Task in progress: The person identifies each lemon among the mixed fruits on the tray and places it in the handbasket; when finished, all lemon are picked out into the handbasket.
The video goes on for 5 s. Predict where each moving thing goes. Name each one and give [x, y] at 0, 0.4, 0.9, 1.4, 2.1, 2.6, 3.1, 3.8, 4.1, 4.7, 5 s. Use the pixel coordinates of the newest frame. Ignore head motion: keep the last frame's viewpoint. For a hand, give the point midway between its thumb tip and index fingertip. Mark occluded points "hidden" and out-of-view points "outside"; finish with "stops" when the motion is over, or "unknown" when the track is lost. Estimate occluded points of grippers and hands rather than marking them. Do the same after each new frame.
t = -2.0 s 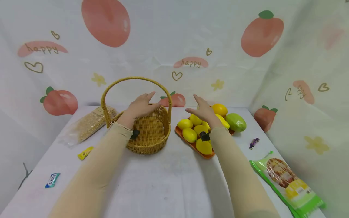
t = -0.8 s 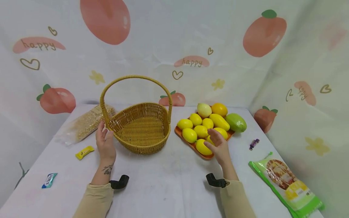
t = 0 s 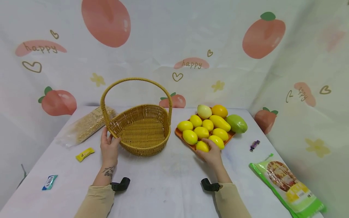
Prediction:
yellow lemon: [203, 147] [204, 146] [187, 141] [149, 123] [146, 110] [126, 128] stops
yellow lemon: [217, 142] [217, 142] [217, 142] [217, 142] [217, 142] [217, 142] [217, 142] [214, 146] [212, 147] [203, 148] [178, 144]
right hand: [198, 145] [200, 144] [181, 139] [143, 123] [139, 107] [153, 122] [204, 137] [210, 141] [206, 144] [197, 144] [171, 138]

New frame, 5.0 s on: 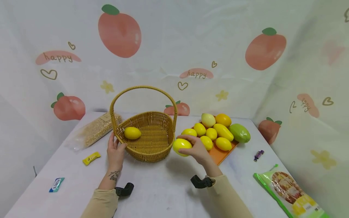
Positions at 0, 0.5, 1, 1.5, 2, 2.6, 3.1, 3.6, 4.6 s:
yellow lemon: [183, 147] [152, 120] [159, 132] stops
yellow lemon: [224, 144] [224, 144] [224, 144] [224, 144] [224, 144] [224, 144] [221, 145] [221, 147] [154, 133]
right hand: [175, 144] [146, 115] [144, 111] [167, 127] [217, 139] [226, 142] [217, 144] [218, 145] [149, 131]

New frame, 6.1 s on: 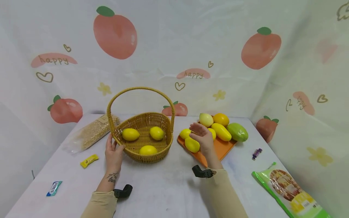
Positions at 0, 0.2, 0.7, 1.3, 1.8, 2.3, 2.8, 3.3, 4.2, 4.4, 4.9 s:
yellow lemon: [204, 143] [204, 143] [204, 143] [205, 143] [201, 138] [166, 144] [136, 131] [139, 123] [144, 140] stops
right hand: [190, 129] [203, 132] [204, 139] [204, 141] [199, 136] [163, 142] [132, 128] [134, 120] [173, 138] [189, 137] [210, 127]

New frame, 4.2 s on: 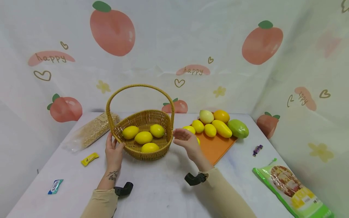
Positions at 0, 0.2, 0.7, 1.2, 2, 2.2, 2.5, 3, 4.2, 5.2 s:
yellow lemon: [210, 130] [210, 130] [210, 130] [210, 130] [207, 129] [209, 130] [210, 130] [199, 139] [144, 116] [143, 127]
right hand: [173, 136] [190, 135] [211, 124] [209, 127] [205, 127] [204, 126] [208, 127] [197, 136] [140, 112] [190, 134]

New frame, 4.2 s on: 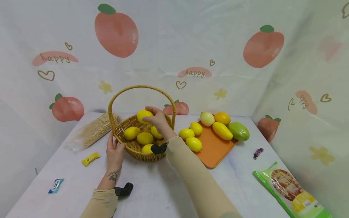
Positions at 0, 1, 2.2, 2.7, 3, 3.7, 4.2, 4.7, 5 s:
yellow lemon: [145, 117] [144, 127] stops
yellow lemon: [194, 144] [194, 144] [196, 145] [188, 144] [170, 135] [149, 118] [163, 140] stops
right hand: [141, 113] [191, 135] [193, 143] [184, 141] [166, 133] [145, 114] [155, 120] [189, 124] [197, 119]

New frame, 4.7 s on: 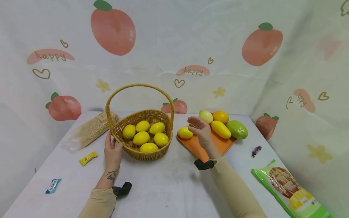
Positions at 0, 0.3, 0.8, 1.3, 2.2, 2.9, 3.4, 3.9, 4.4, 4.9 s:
yellow lemon: [193, 126] [193, 126] [195, 126] [197, 124] [197, 130] [152, 135] [132, 143] stops
right hand: [188, 123] [196, 117] [193, 123] [195, 121] [194, 127] [147, 133] [134, 130] [171, 131] [187, 126] [183, 131]

